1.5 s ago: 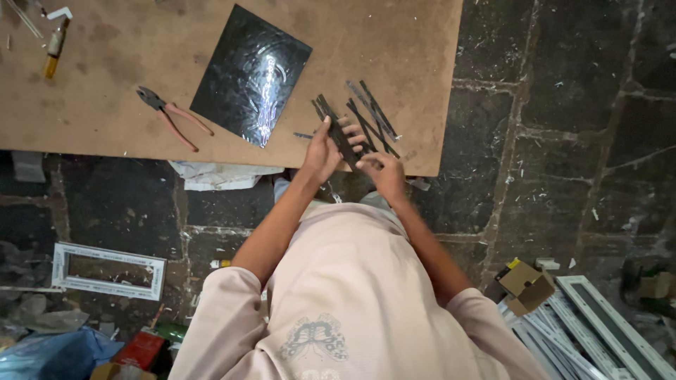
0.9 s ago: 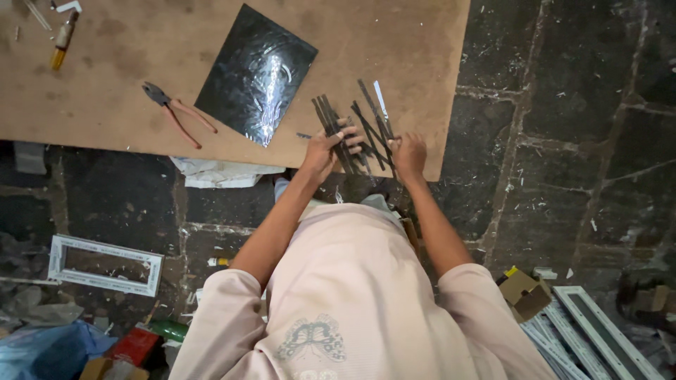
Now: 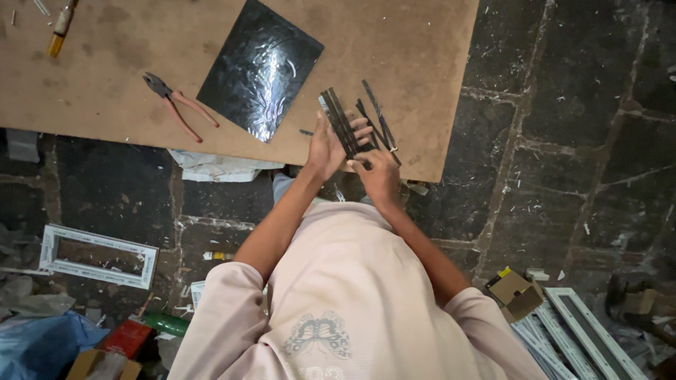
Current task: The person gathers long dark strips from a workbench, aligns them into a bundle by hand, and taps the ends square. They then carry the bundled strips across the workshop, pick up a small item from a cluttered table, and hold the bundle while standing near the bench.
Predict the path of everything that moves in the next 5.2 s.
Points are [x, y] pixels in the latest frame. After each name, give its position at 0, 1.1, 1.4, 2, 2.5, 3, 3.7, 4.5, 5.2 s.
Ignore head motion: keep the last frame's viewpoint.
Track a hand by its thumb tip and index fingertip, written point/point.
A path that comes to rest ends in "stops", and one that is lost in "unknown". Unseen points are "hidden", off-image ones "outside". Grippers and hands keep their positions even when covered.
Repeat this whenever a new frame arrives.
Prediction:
thin dark strip: hidden hidden hidden [378, 154] [378, 151] [388, 138] hidden hidden hidden
thin dark strip: hidden [380, 126] [380, 126] [380, 126] [380, 126] [380, 126] [380, 126] [392, 118] [404, 119]
left hand: [316, 110]/[353, 110] [315, 111]/[348, 109] [313, 109]/[348, 109] [306, 111]/[338, 108] [311, 111]/[343, 110] [311, 108]/[341, 108] [313, 109]/[344, 111] [303, 109]/[335, 107] [312, 108]/[341, 109]
right hand: [350, 163]/[358, 159] [360, 155]/[367, 154] [368, 160]/[373, 158] [392, 166]/[399, 160] [392, 166]/[399, 157] [409, 174]/[409, 168] [369, 159]/[377, 158] [398, 139]/[405, 138] [408, 143]/[413, 146]

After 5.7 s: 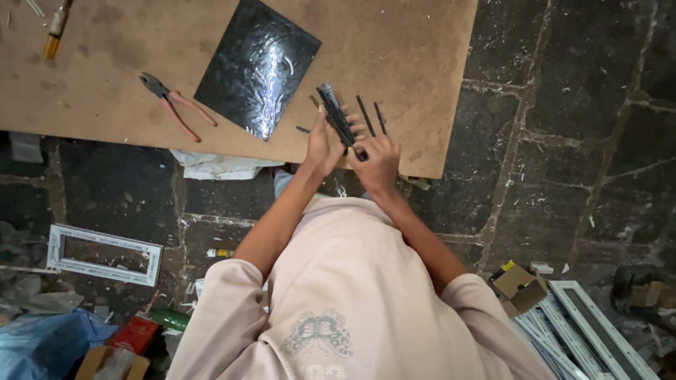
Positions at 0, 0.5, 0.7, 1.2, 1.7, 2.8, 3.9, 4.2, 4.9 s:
bundle of long dark strips: [340, 120] [341, 124] [341, 123] [326, 121] [330, 125] [336, 125] [319, 123] [319, 123] [327, 124]
thin dark strip: [383, 130] [383, 130] [383, 130] [386, 138] [398, 124] hidden hidden hidden hidden
left hand: [317, 104]/[346, 106] [314, 106]/[345, 108] [314, 104]/[345, 107] [296, 101]/[329, 100] [302, 104]/[333, 102] [305, 107]/[337, 107] [286, 107]/[316, 103] [288, 106]/[319, 102] [296, 106]/[327, 103]
right hand: [351, 151]/[358, 152] [352, 151]/[359, 153] [352, 151]/[359, 151] [396, 172]/[405, 169] [406, 163]/[411, 164] [363, 162]/[367, 161] [382, 151]/[388, 150] [398, 149]/[405, 150] [397, 158]/[401, 158]

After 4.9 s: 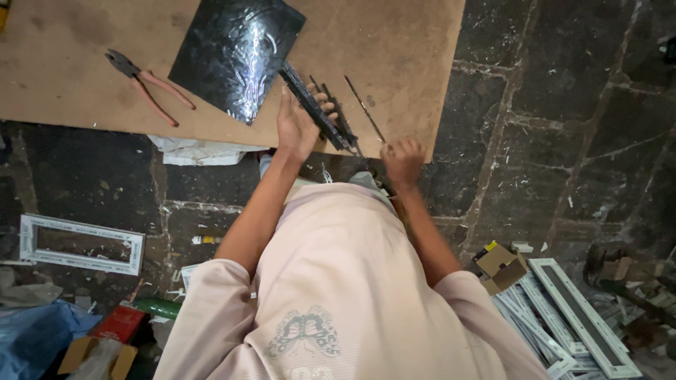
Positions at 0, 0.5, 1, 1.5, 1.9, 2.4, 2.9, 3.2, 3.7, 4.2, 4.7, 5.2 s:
bundle of long dark strips: [314, 107] [315, 108] [326, 108] [320, 107] [297, 108] [306, 105] [312, 103] [319, 104] [319, 106] [312, 106] stops
thin dark strip: [365, 110] [399, 103] hidden hidden hidden hidden hidden hidden hidden hidden hidden hidden
thin dark strip: hidden hidden hidden hidden hidden [360, 120] [359, 94] hidden hidden hidden hidden hidden
thin dark strip: hidden hidden hidden hidden hidden hidden [351, 89] [351, 89] [351, 89] [351, 89] [350, 90] [331, 91]
left hand: [281, 87]/[313, 85] [284, 88]/[318, 85] [295, 85]/[325, 88] [287, 88]/[321, 86] [262, 90]/[296, 84] [270, 82]/[302, 80] [279, 81]/[311, 78] [285, 81]/[317, 79] [286, 86]/[319, 83] [280, 87]/[314, 85] stops
right hand: [386, 142]/[390, 142] [409, 138]/[412, 140] [363, 146]/[368, 145] [354, 144]/[361, 141] [359, 169]/[377, 167] [375, 145]/[380, 141] [376, 140]/[383, 137] [350, 143]/[353, 140] [352, 140]/[359, 145] [343, 141]/[349, 137] [365, 106]/[373, 97] [356, 123]/[362, 122]

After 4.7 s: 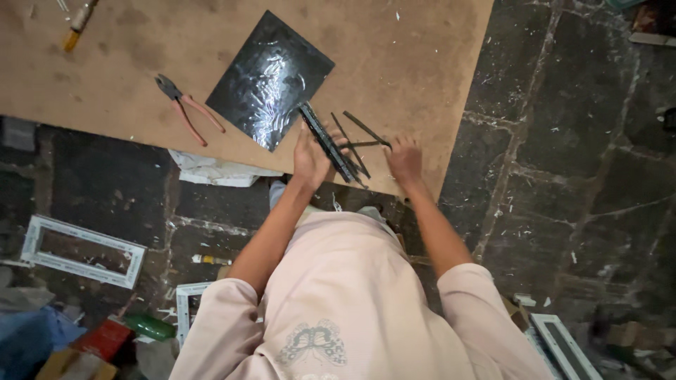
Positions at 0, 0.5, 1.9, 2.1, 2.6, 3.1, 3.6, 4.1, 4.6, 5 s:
bundle of long dark strips: [327, 141] [329, 142] [312, 140] [314, 140] [327, 141] [333, 144] [314, 145] [315, 142] [327, 144] [337, 146]
thin dark strip: [367, 129] [350, 128] hidden hidden hidden hidden hidden hidden hidden hidden
thin dark strip: hidden hidden [350, 171] [349, 169] [346, 137] hidden hidden hidden hidden hidden
thin dark strip: [350, 144] [350, 144] [350, 144] [350, 144] [350, 144] [350, 144] [349, 138] [373, 165] [401, 139] [384, 141]
left hand: [300, 121]/[329, 121] [303, 121]/[331, 120] [286, 121]/[312, 119] [289, 120]/[314, 120] [309, 119]/[331, 120] [316, 125]/[336, 129] [297, 127]/[316, 126] [297, 124]/[317, 129] [314, 127]/[333, 131] [330, 131]/[345, 137]
right hand: [379, 145]/[386, 137] [369, 159]/[375, 159] [361, 174]/[363, 168] [361, 172]/[366, 170] [363, 167]/[366, 164] [372, 158]/[377, 158] [362, 160]/[366, 159] [381, 177]/[390, 183] [411, 170]/[416, 170] [395, 170]/[397, 168]

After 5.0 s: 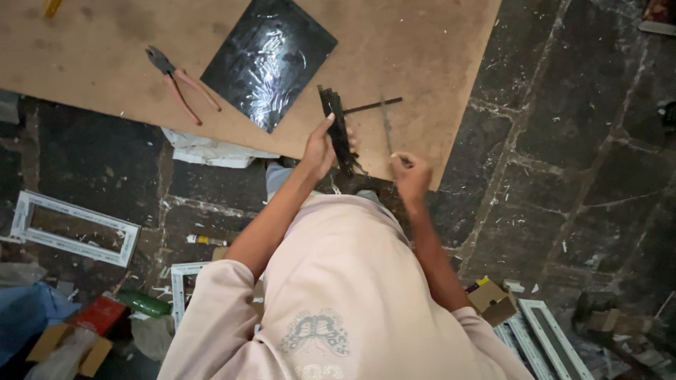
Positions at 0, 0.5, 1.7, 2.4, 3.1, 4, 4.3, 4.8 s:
bundle of long dark strips: [337, 130] [337, 129] [319, 133] [324, 134] [302, 133] [324, 130] [308, 129] [289, 140]
thin dark strip: [369, 107] [369, 107] [402, 128] [326, 114] hidden hidden hidden hidden
short dark strip: [353, 161] [353, 161] [353, 161] [353, 161] [349, 146] hidden hidden hidden
left hand: [330, 114]/[346, 120] [334, 116]/[348, 123] [328, 126]/[330, 122] [321, 115]/[334, 121] [309, 117]/[311, 114] [315, 109]/[335, 120] [289, 105]/[309, 114] [273, 121]/[290, 124]
right hand: [395, 156]/[398, 154] [348, 160]/[359, 164] [412, 153]/[416, 150] [358, 154]/[363, 152] [359, 154]/[361, 146] [341, 157]/[347, 155] [373, 146]/[375, 147] [345, 150]/[351, 143]

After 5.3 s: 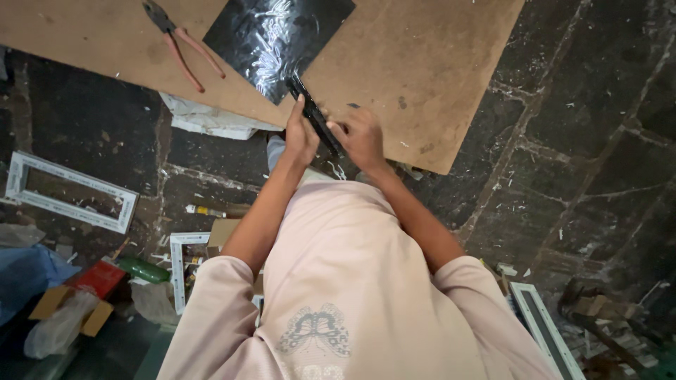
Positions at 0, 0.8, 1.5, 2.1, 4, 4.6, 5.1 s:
bundle of long dark strips: [315, 116] [305, 113] [300, 114] [316, 127] [331, 202] [295, 186] [238, 154]
small dark offcut: [354, 106] [342, 124] [337, 126] hidden hidden hidden hidden
left hand: [298, 86]/[321, 93] [286, 86]/[308, 93] [283, 88]/[307, 94] [302, 117]/[322, 122] [309, 200]/[319, 193] [273, 184]/[283, 177] [216, 148]/[227, 143]
right hand: [333, 121]/[340, 119] [338, 131]/[342, 119] [341, 130]/[343, 122] [326, 164]/[326, 149] [616, 262]/[659, 262] [371, 194]/[363, 183] [336, 185]/[368, 113]

